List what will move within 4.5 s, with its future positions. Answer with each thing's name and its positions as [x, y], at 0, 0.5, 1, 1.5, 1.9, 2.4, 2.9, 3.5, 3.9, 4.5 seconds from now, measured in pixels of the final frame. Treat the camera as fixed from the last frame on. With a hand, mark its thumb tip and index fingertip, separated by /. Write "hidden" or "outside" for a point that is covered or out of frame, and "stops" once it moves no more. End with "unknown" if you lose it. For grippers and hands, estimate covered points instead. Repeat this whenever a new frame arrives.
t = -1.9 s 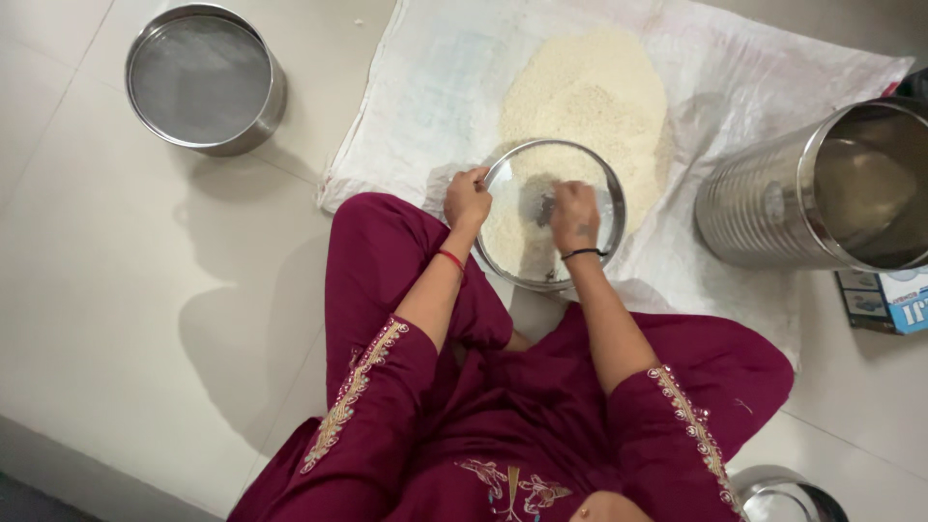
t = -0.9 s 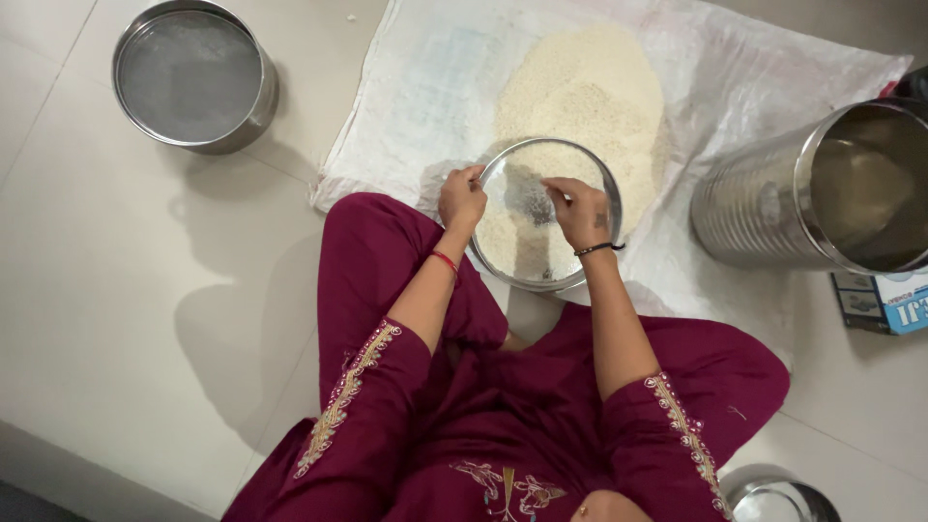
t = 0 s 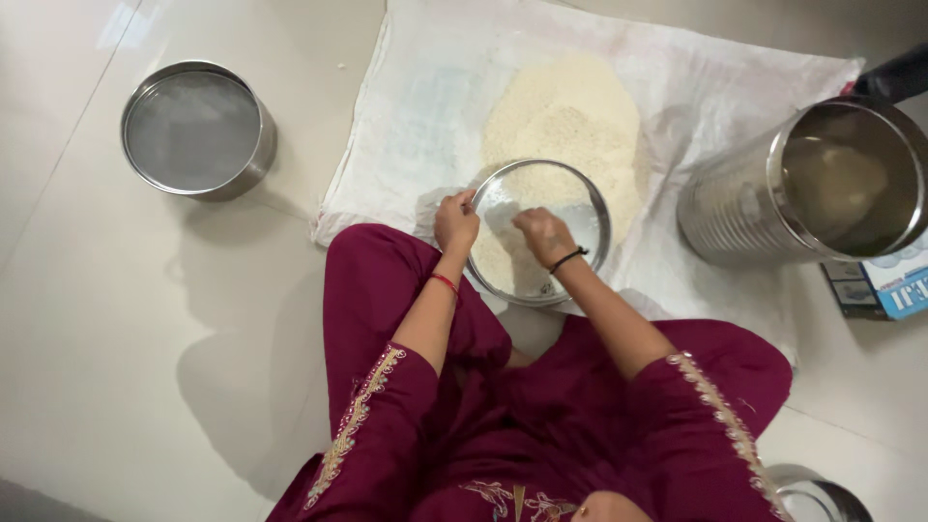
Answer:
round steel plate of rice: [538, 232] [536, 233] [533, 235] [533, 236] [549, 210] [554, 206] [562, 219] [580, 272] stops
left hand: [468, 207]/[472, 192] [467, 205]/[473, 191] [471, 211]/[468, 208] [465, 200]/[463, 193] [468, 185]/[467, 179] [473, 178]/[489, 164] [485, 184]/[483, 154] [521, 219]/[530, 195] [521, 223]/[531, 198] [515, 221]/[524, 200]
right hand: [521, 225]/[513, 218] [551, 211]/[543, 200] [572, 203]/[559, 194] [593, 194]/[586, 184] [626, 179]/[635, 163] [646, 179]/[645, 166] [653, 194]/[655, 183] [670, 267]/[677, 266] [625, 264]/[620, 238] [618, 271]/[604, 236]

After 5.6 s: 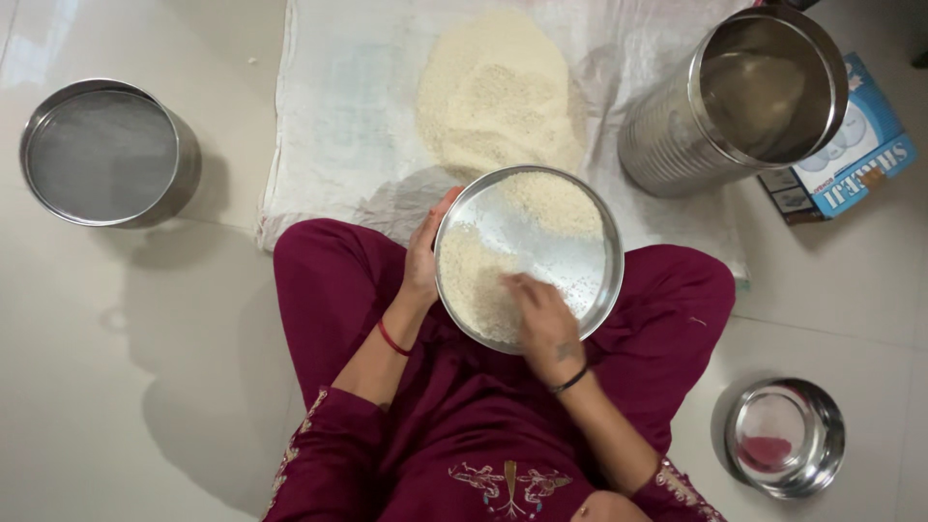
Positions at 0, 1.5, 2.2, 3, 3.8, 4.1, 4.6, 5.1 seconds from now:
left hand: [433, 208]/[462, 189] [439, 215]/[461, 193] [441, 215]/[463, 194] [450, 218]/[467, 196] [451, 215]/[470, 193] [455, 213]/[473, 191] [454, 218]/[475, 195] [453, 213]/[481, 192]
right hand: [537, 311]/[510, 276] [540, 296]/[535, 279] [614, 274]/[602, 256] [586, 323]/[575, 296] [575, 280]/[561, 251] [535, 301]/[513, 271] [524, 261]/[505, 234] [530, 263]/[511, 236]

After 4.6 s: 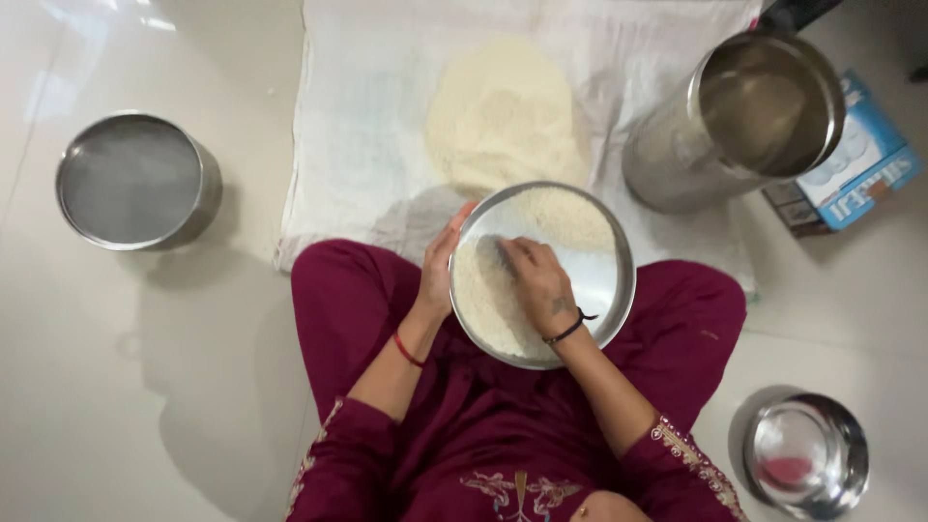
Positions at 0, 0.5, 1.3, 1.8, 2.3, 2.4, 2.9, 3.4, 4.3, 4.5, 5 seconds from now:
left hand: [455, 228]/[476, 205] [454, 224]/[482, 202] [446, 225]/[474, 203] [444, 224]/[472, 202] [439, 226]/[471, 204] [437, 227]/[471, 203] [441, 236]/[461, 203] [434, 239]/[459, 203] [422, 244]/[464, 206] stops
right hand: [526, 269]/[506, 242] [531, 270]/[511, 244] [551, 266]/[537, 240] [524, 227]/[501, 201] [551, 278]/[538, 262] [563, 262]/[555, 247] [554, 254]/[548, 244] [574, 254]/[565, 240] [571, 259]/[567, 248] [567, 280]/[549, 256] [603, 264]/[591, 241]

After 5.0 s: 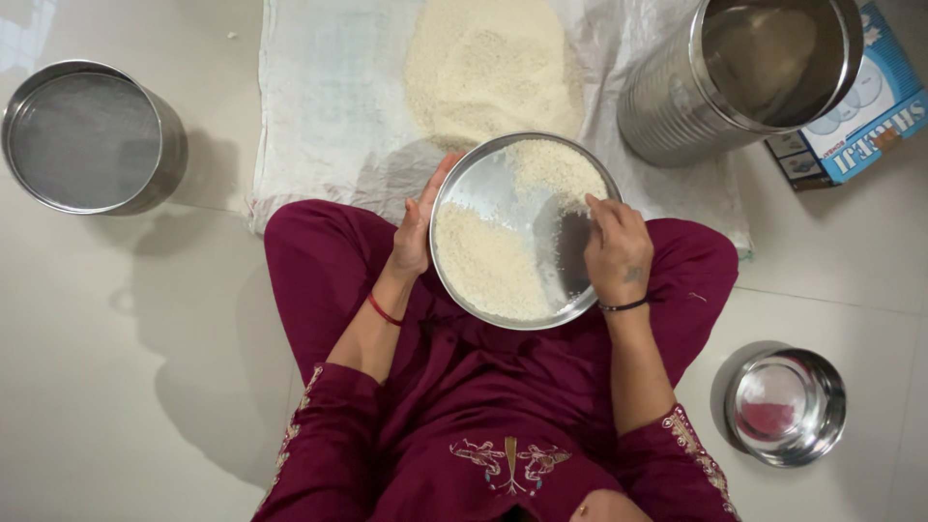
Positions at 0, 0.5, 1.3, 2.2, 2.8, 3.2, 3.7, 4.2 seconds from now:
right hand: [600, 223]/[588, 199] [565, 242]/[559, 229] [596, 236]/[591, 217] [598, 218]/[587, 195] [625, 194]/[624, 178] [594, 203]/[587, 179] [570, 215]/[570, 204] [577, 213]/[572, 196]

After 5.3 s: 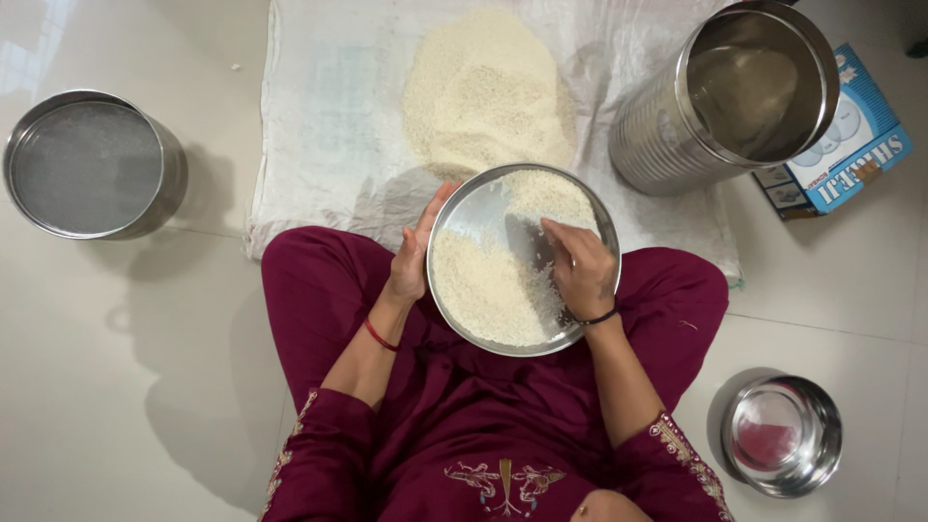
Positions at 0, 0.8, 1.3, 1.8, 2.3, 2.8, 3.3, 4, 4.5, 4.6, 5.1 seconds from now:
right hand: [553, 236]/[544, 219] [530, 235]/[520, 219] [552, 213]/[544, 195] [494, 217]/[485, 206] [533, 214]/[517, 199] [547, 215]/[540, 200] [541, 259]/[521, 234] [582, 240]/[573, 217] [590, 230]/[584, 213] [591, 229]/[588, 212] [514, 280]/[504, 262]

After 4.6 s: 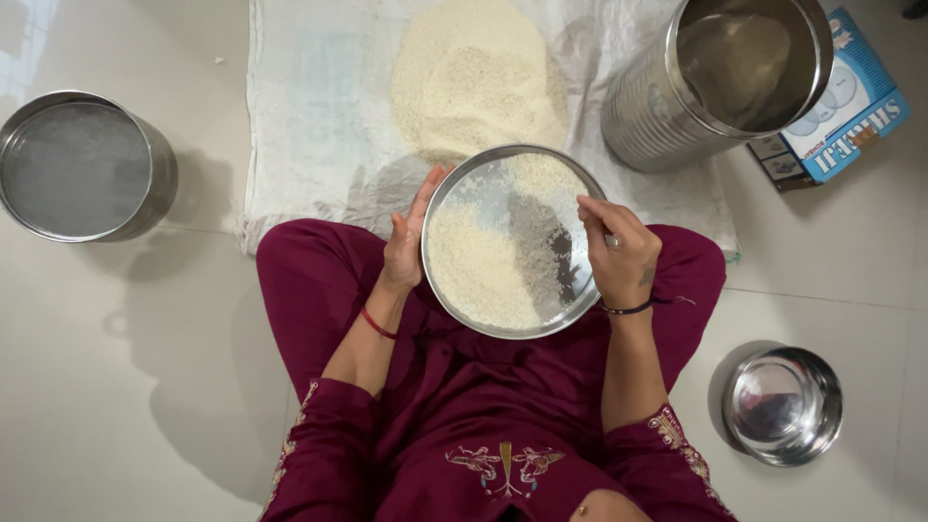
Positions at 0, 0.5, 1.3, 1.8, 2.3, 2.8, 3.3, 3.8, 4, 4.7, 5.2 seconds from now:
right hand: [588, 210]/[583, 192] [511, 265]/[501, 247] [513, 223]/[503, 214] [546, 211]/[538, 195] [545, 193]/[535, 166] [511, 241]/[480, 221] [533, 231]/[515, 206] [559, 200]/[536, 169] [577, 190]/[563, 161] [535, 197]/[510, 171] [526, 245]/[508, 224]

